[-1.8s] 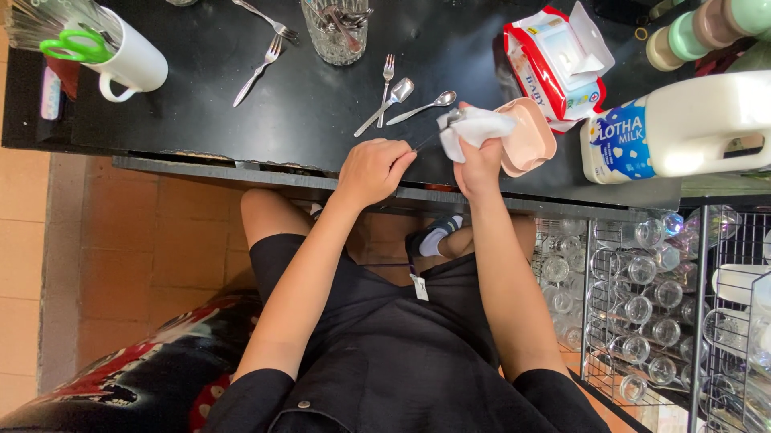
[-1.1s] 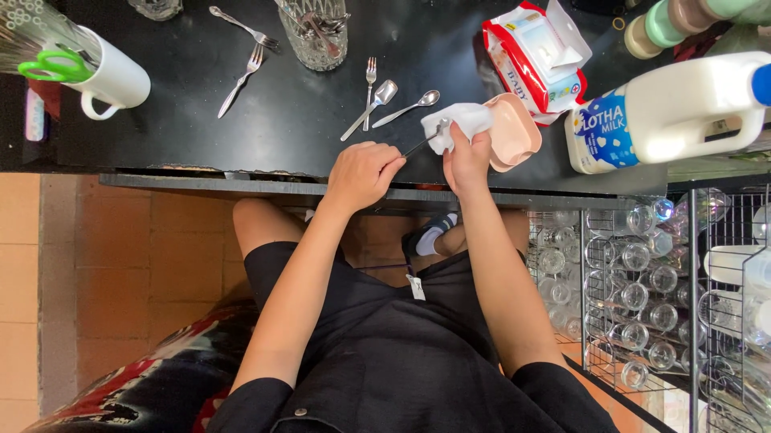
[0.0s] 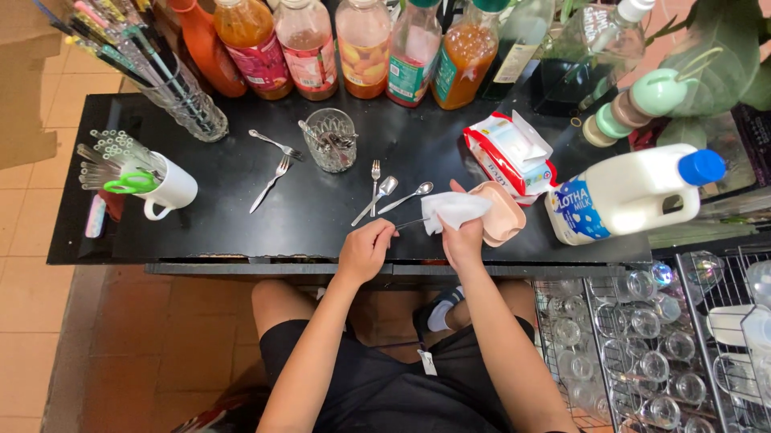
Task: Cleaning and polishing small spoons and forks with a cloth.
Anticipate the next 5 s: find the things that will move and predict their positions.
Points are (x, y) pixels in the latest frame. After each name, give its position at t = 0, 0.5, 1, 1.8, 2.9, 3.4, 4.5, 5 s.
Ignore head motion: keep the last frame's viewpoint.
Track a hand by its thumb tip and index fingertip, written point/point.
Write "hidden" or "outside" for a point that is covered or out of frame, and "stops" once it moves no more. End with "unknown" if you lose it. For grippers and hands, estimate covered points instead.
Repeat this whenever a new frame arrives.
white cloth wipe: (453, 209) (450, 211) (426, 228) (439, 219) (456, 210) (448, 215) (435, 208) (438, 216)
left hand: (389, 228)/(393, 233) (376, 217)/(382, 226) (397, 238)/(395, 240) (398, 236)/(398, 238) (404, 244)/(405, 238) stops
right hand: (437, 213)/(452, 183) (436, 216)/(447, 192) (412, 235)/(414, 201) (425, 221)/(431, 195) (450, 214)/(454, 190) (436, 215)/(438, 206) (432, 214)/(427, 207) (431, 218)/(425, 209)

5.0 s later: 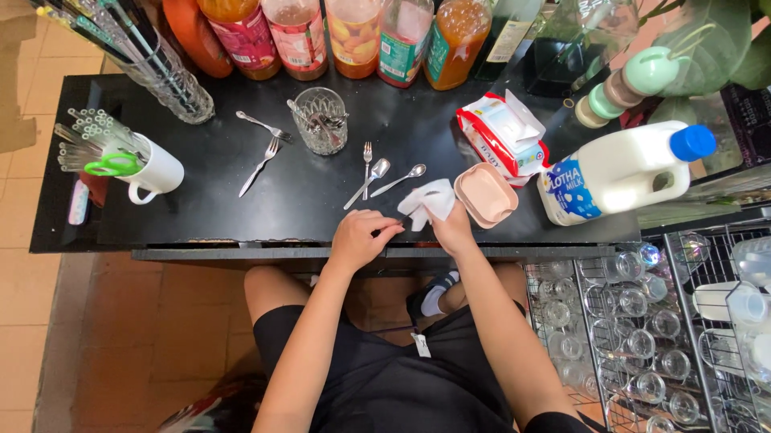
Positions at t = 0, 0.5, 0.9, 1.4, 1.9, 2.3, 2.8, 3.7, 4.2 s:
white cloth wipe: (429, 201) (436, 198) (435, 198) (433, 201) (434, 203) (431, 204) (450, 200) (441, 198) (444, 196)
left hand: (399, 229)/(395, 225) (400, 228)/(396, 225) (398, 227)/(394, 225) (397, 226)/(388, 228) (395, 224)/(387, 224) (397, 225)/(389, 224) (385, 231)/(372, 221) outside (398, 225)/(394, 212)
right hand: (423, 203)/(417, 194) (433, 195)/(431, 183) (427, 200)/(424, 190) (425, 199)/(425, 189) (419, 209)/(421, 194) (422, 202)/(419, 194) (446, 194)/(450, 185) (433, 198)/(437, 185) (433, 197)/(440, 184)

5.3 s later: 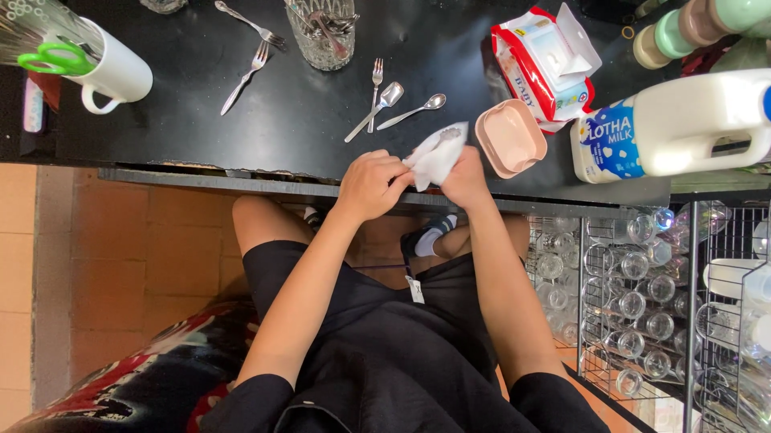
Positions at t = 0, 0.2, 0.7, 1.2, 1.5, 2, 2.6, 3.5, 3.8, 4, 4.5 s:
white cloth wipe: (437, 154) (440, 150) (459, 133) (461, 130) (449, 129) (440, 138) (447, 130) (458, 130) (432, 131) (431, 142) (456, 130)
small metal spoon: (424, 161) (425, 162) (425, 160) (362, 131) (380, 133) stops
small metal fork: hidden hidden hidden hidden hidden outside (414, 119) (433, 152) (423, 132) (422, 139) (432, 148)
left hand: (411, 176)/(405, 179) (412, 176)/(406, 180) (413, 175)/(404, 182) (358, 148)/(346, 157) (294, 30)/(282, 16) outside (384, 146)/(387, 153) (424, 166)/(418, 166) (407, 155)/(412, 151) (407, 157)/(409, 151) (419, 161)/(415, 164)
right hand: (424, 165)/(418, 157) (431, 154)/(427, 145) (454, 133)/(457, 117) (458, 133)/(469, 107) (442, 137)/(449, 117) (431, 147)/(434, 133) (447, 144)/(451, 114) (450, 124)/(451, 114) (425, 142)/(416, 123) (416, 151)/(411, 133) (451, 128)/(457, 113)

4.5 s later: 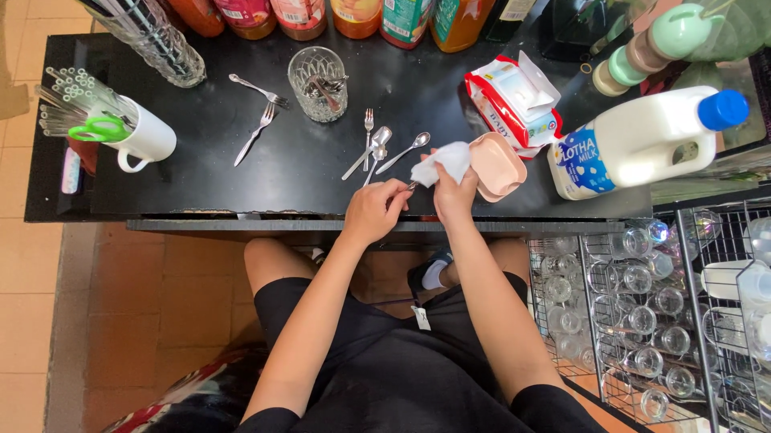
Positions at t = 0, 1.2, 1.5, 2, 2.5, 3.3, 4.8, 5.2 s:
white cloth wipe: (442, 164) (446, 166) (443, 163) (418, 180) (448, 172) (437, 168) (435, 171) (446, 168)
right hand: (437, 162)/(441, 149) (440, 162)/(448, 147) (439, 159)/(444, 144) (407, 184)/(404, 170) (443, 166)/(451, 155) (421, 183)/(421, 159) (423, 177)/(418, 161) (438, 170)/(444, 152)

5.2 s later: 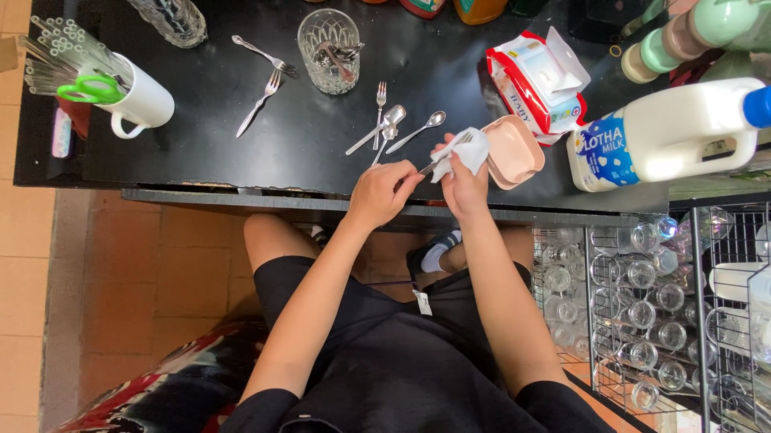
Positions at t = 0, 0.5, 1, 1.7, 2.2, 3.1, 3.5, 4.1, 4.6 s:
white cloth wipe: (461, 152) (470, 148) (451, 144) (433, 158) (464, 145) (453, 144) (439, 150) (443, 152) (455, 147)
small metal fork: (437, 161) (427, 146) (430, 164) (423, 152) (437, 165) (412, 148) (422, 165) (420, 151) (434, 165)
left hand: (420, 176)/(410, 179) (411, 167)/(405, 170) (419, 175)/(409, 179) (410, 169)/(405, 169) (420, 177)/(410, 180) (395, 161)/(396, 169) (416, 173)/(408, 172) (405, 165)/(402, 169) (407, 174)/(401, 178)
right hand: (453, 154)/(461, 135) (464, 149)/(474, 124) (461, 136)/(449, 127) (413, 167)/(409, 146) (475, 137)/(462, 134) (456, 138)/(442, 118) (439, 145)/(418, 142) (439, 146)/(425, 129) (465, 134)/(445, 124)

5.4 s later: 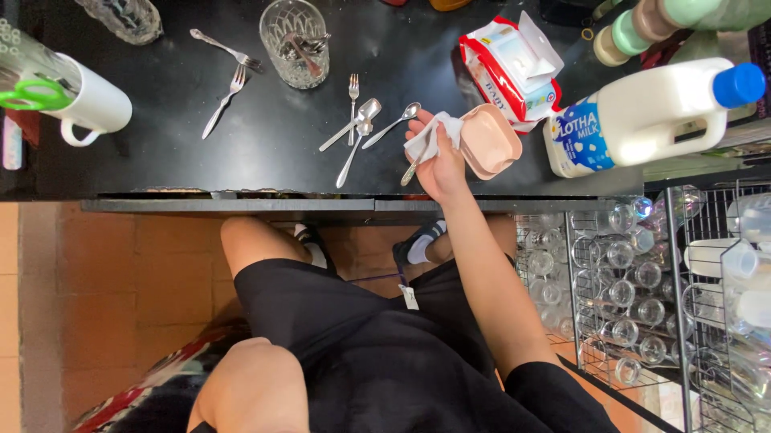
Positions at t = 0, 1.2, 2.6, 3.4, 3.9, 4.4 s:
white cloth wipe: (434, 136) (427, 138) (425, 136) (414, 144) (438, 143) (428, 145)
small metal fork: (418, 161) (405, 159) (405, 159) (390, 142) (409, 160) (405, 159)
left hand: (372, 220)/(377, 220) (399, 170)/(392, 174) (394, 169)/(385, 176) (375, 159)/(378, 165) (393, 169)/(387, 178) (392, 167)/(387, 174)
right hand: (444, 122)/(421, 112) (428, 134)/(432, 122) (429, 131)/(429, 119) (416, 144)/(403, 121) (429, 139)/(444, 124) (423, 146)/(428, 130)

